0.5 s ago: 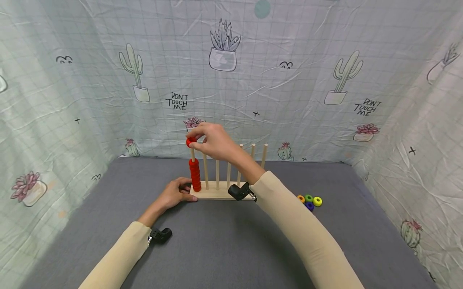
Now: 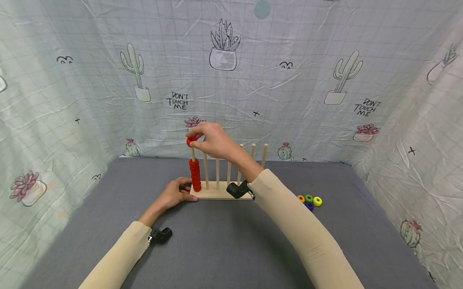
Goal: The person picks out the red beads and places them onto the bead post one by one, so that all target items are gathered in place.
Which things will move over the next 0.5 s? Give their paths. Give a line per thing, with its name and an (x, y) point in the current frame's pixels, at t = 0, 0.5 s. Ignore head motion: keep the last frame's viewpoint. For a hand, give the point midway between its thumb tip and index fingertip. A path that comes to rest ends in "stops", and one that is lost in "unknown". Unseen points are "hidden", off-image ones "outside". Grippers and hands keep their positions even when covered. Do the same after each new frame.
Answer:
red bead: (191, 141) (193, 157)

